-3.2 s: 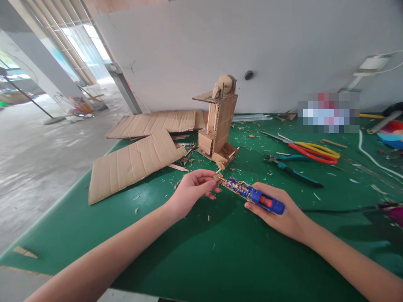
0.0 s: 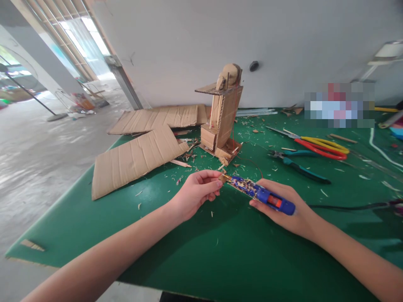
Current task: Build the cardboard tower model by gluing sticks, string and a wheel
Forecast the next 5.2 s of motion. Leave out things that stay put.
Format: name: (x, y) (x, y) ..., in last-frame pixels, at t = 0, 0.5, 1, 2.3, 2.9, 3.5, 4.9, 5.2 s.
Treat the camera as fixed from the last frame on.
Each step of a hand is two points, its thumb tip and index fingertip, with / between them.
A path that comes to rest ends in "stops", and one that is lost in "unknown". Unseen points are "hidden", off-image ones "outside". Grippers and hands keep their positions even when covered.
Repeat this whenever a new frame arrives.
right hand: (250, 201)/(258, 200) (252, 202)/(260, 200) (252, 203)/(261, 203) (255, 204)/(255, 203) (253, 207)/(259, 205) stops

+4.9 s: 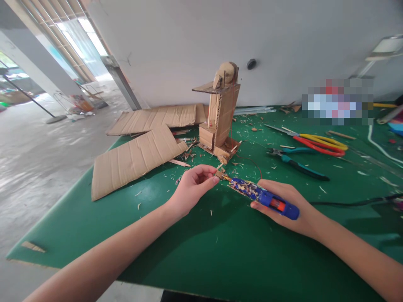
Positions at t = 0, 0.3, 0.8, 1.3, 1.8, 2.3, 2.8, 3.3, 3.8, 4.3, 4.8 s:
blue hot glue gun: (262, 195) (262, 196) (261, 196) (260, 195) (260, 193) (268, 165) (275, 147) (281, 146) stops
small cardboard piece: (219, 174) (219, 175) (219, 175) (218, 174) (218, 173) (217, 173) (212, 167) (214, 161) (220, 161) stops
left hand: (221, 177)/(218, 174) (221, 177)/(218, 175) (222, 179)/(219, 175) (221, 177)/(217, 174) (220, 176)/(216, 174) (219, 176)/(215, 172) (212, 171)/(209, 167) (215, 165)/(212, 158) (215, 164)/(217, 161) (217, 165)/(219, 161) (217, 164)/(220, 163)
right hand: (254, 203)/(261, 204) (254, 203)/(258, 203) (250, 204)/(262, 204) (254, 204)/(258, 205) (252, 202)/(259, 201) (263, 176)/(264, 165) (281, 149)/(285, 132) (249, 156)/(245, 146) (232, 168)/(227, 162) (230, 170)/(224, 163) (230, 170)/(224, 163)

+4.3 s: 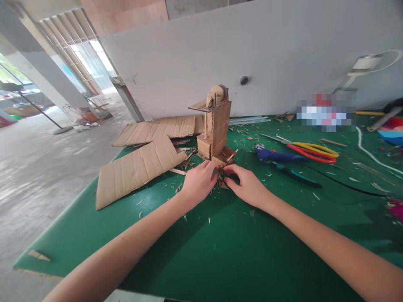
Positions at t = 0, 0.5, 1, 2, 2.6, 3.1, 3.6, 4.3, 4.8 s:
right hand: (226, 178)/(221, 172) (226, 178)/(221, 172) (226, 176)/(222, 171) (224, 172)/(223, 172) (229, 166)/(228, 165) (228, 166)/(222, 158) (229, 166)/(221, 159) (232, 165)/(227, 156) (225, 173)/(220, 170)

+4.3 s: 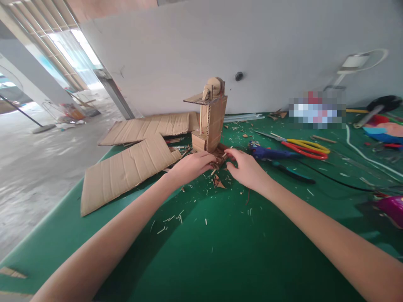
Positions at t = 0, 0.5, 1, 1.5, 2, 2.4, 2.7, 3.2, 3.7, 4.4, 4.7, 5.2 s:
small cardboard piece: (215, 164) (216, 165) (216, 165) (217, 164) (216, 164) (216, 164) (217, 164) (215, 163) (215, 163) (203, 166) stops
cardboard tower model: (211, 122) (211, 122) (211, 122) (211, 122) (211, 122) (211, 122) (211, 122) (211, 122) (210, 121) (209, 124) (213, 125) (219, 127)
left hand: (213, 167)/(217, 165) (211, 165)/(216, 164) (213, 166)/(215, 164) (213, 165)/(215, 165) (213, 166)/(216, 165) (214, 165)/(216, 163) (214, 165)/(216, 163) (211, 165)/(215, 161) (212, 166)/(216, 162) (201, 154)/(197, 155) (204, 153)/(201, 141) (190, 162)/(197, 158)
right hand: (229, 163)/(223, 154) (221, 171)/(216, 168) (221, 168)/(216, 167) (221, 168)/(216, 167) (219, 168)/(217, 168) (220, 167)/(217, 168) (219, 167)/(217, 167) (223, 163)/(220, 163) (228, 159)/(221, 157) (225, 161)/(219, 150) (224, 164)/(220, 158) (234, 167)/(225, 162)

